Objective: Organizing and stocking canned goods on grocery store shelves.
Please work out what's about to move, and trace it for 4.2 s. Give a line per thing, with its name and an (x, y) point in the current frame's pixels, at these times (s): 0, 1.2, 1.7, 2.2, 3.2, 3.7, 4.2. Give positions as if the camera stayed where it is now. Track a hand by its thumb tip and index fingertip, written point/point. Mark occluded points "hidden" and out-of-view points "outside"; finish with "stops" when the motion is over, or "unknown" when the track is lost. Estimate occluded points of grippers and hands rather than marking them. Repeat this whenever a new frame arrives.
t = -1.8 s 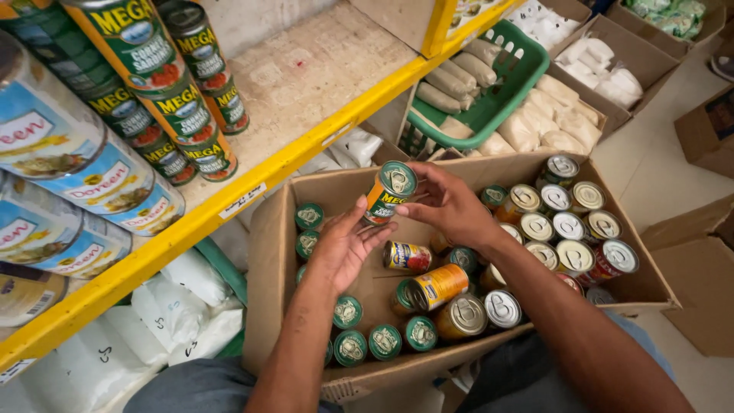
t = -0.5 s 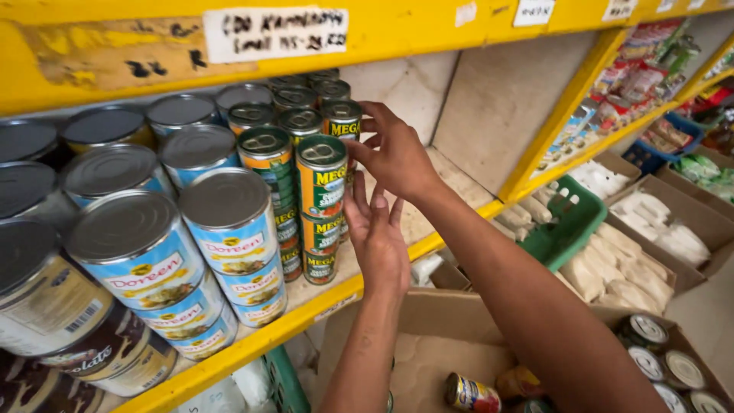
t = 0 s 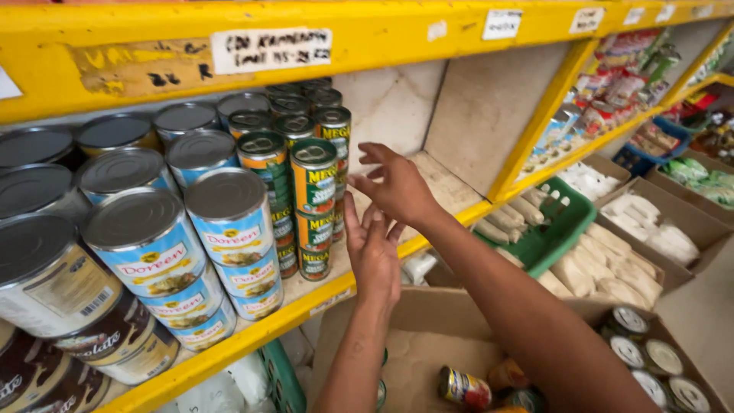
green and orange Mega sardines can: hidden outside (471, 406) (475, 337) (421, 246) (350, 241) (354, 243)
left hand: (377, 214)/(348, 192) (447, 389)/(449, 400) (437, 390)/(440, 400) (447, 329)/(461, 335) (388, 279)/(400, 270) (351, 285)/(357, 260) (361, 286)/(363, 264)
right hand: (353, 181)/(362, 146) outside outside/(470, 386) (476, 348)/(481, 310) (415, 266)/(425, 235) (350, 259)/(357, 230) (387, 275)/(386, 261)

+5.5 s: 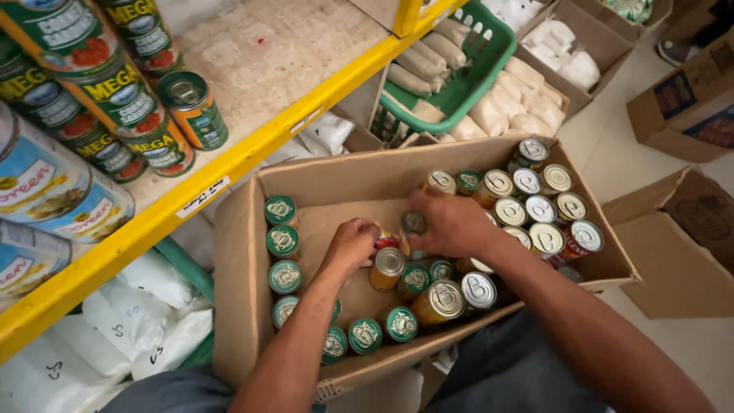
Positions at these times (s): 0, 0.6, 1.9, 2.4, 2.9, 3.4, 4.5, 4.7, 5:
green and orange Mega sardines can: (414, 233) (384, 201) (264, 114) (169, 74) stops
green and orange Mega sardines can: (442, 272) (442, 272) (442, 272) (442, 272) (442, 272) (442, 272) (396, 187) (398, 187) (395, 181)
left hand: (379, 224)/(382, 233) (358, 198)/(380, 216) (238, 155)/(262, 135) (181, 172)/(180, 138) (216, 170)/(217, 140) (384, 205)/(388, 210) (369, 201)/(381, 206) (375, 201)/(385, 208) (373, 202)/(376, 207)
right hand: (413, 242)/(412, 215) (404, 218)/(398, 168) (272, 152)/(269, 104) (168, 118)/(166, 80) (237, 148)/(235, 103) (409, 260)/(429, 252) (401, 205)/(400, 165) (406, 200)/(403, 156) (404, 202)/(401, 152)

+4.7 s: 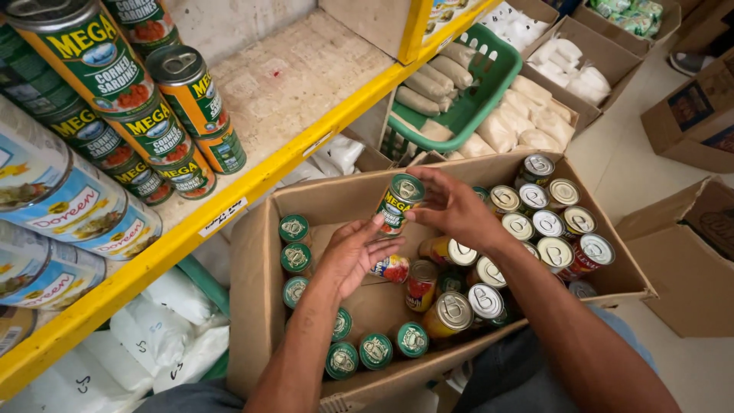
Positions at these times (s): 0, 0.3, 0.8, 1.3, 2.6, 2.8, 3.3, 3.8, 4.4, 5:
green and orange Mega sardines can: (399, 203) (396, 197) (329, 117) (148, 22) hidden hidden (149, 47) stops
green and orange Mega sardines can: (339, 324) (339, 324) (339, 324) hidden (330, 319) (329, 314) (387, 227) (396, 223) (384, 206) (234, 79)
left hand: (377, 217)/(387, 223) (376, 218)/(379, 223) (304, 179)/(312, 151) (169, 161)/(171, 111) (328, 222)/(332, 217) (329, 223)/(333, 218) (362, 223)/(372, 234) (368, 222)/(381, 228) (356, 212)/(373, 217) (243, 116)/(243, 105)
right hand: (407, 216)/(404, 173) (405, 217)/(401, 169) (335, 143)/(344, 89) (143, 58)/outside (317, 347)/(336, 314) (324, 337)/(334, 310) (406, 227)/(399, 210) (429, 230)/(396, 190) (393, 224)/(388, 200) (240, 98)/(248, 68)

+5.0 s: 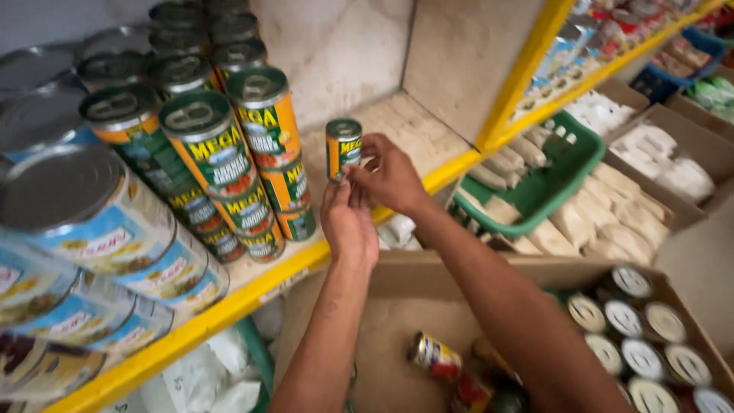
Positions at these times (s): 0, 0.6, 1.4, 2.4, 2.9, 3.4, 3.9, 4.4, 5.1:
green and orange Mega sardines can: (343, 149) hidden hidden (324, 138) stops
green and orange Mega sardines can: hidden hidden hidden (429, 298) (408, 302) (416, 295) (408, 215) (323, 98) (302, 92)
left hand: (344, 182)/(345, 172) (308, 155)/(316, 145) (365, 266)/(376, 263) (419, 315)/(414, 304) (407, 303)/(434, 326) (406, 298)/(430, 329) (388, 215)/(414, 242) (323, 141)/(317, 123) (321, 151)/(319, 135)
right hand: (346, 167)/(357, 141) (313, 154)/(313, 134) (400, 280)/(385, 276) (450, 303)/(470, 316) (466, 347)/(452, 308) (445, 347)/(436, 310) (417, 257)/(419, 219) (313, 116)/(328, 75) (333, 130)/(340, 100)

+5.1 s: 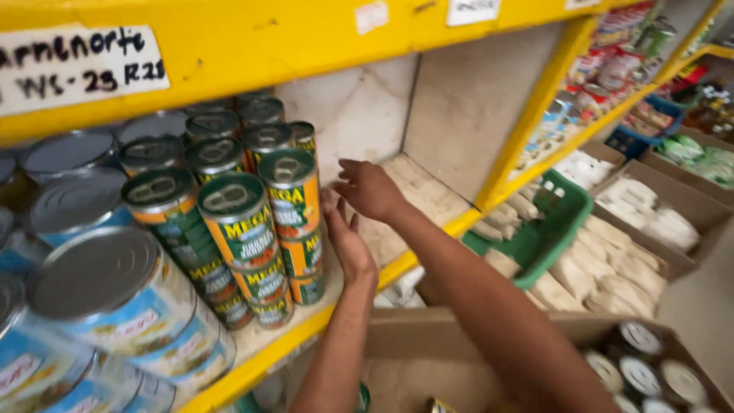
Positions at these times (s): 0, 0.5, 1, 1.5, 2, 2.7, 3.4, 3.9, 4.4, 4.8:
green and orange Mega sardines can: outside outside outside outside (484, 397) (469, 359) (379, 182) (305, 130) (312, 128) hidden
left hand: (327, 208)/(323, 192) (433, 312)/(437, 310) outside outside (460, 379)/(462, 391) (441, 353)/(474, 376) (368, 224)/(381, 209) (315, 172)/(307, 159) (351, 202)/(340, 183) (460, 373)/(467, 363)
right hand: (338, 186)/(344, 158) (473, 359)/(463, 350) outside outside (500, 398)/(492, 376) (478, 393)/(472, 362) (377, 209)/(392, 176) (303, 130)/(311, 109) (361, 189)/(366, 172) (496, 411)/(478, 392)

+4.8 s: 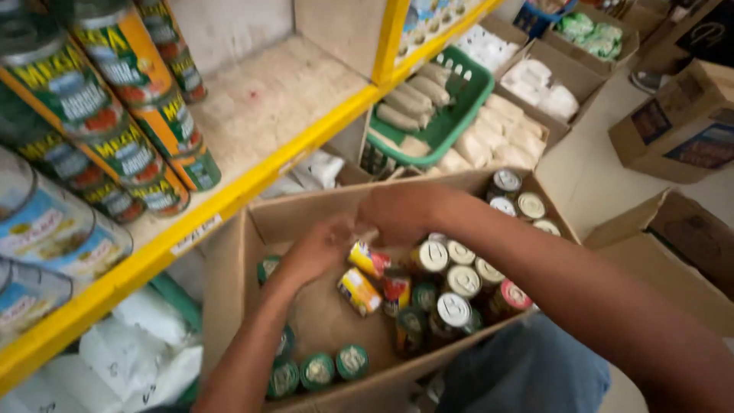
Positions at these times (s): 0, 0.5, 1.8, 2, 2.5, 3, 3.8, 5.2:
green and orange Mega sardines can: (423, 296) (423, 296) (423, 296) (423, 296) (382, 318) (366, 287) (339, 193) (208, 109)
orange can with silver lid: (424, 257) (424, 257) (391, 282) stops
left hand: (349, 227)/(359, 220) (366, 315)/(359, 304) (362, 311)/(345, 303) (353, 320)/(342, 309) (352, 320)/(341, 312) (344, 266)/(345, 281) (312, 200)/(333, 203) (238, 134)/(225, 127)
right hand: (379, 248)/(366, 238) (420, 301)/(420, 295) (403, 288)/(403, 285) (394, 285)/(386, 281) (376, 343)/(374, 300) (360, 294)/(346, 269) (339, 213)/(340, 189) (261, 135)/(248, 123)

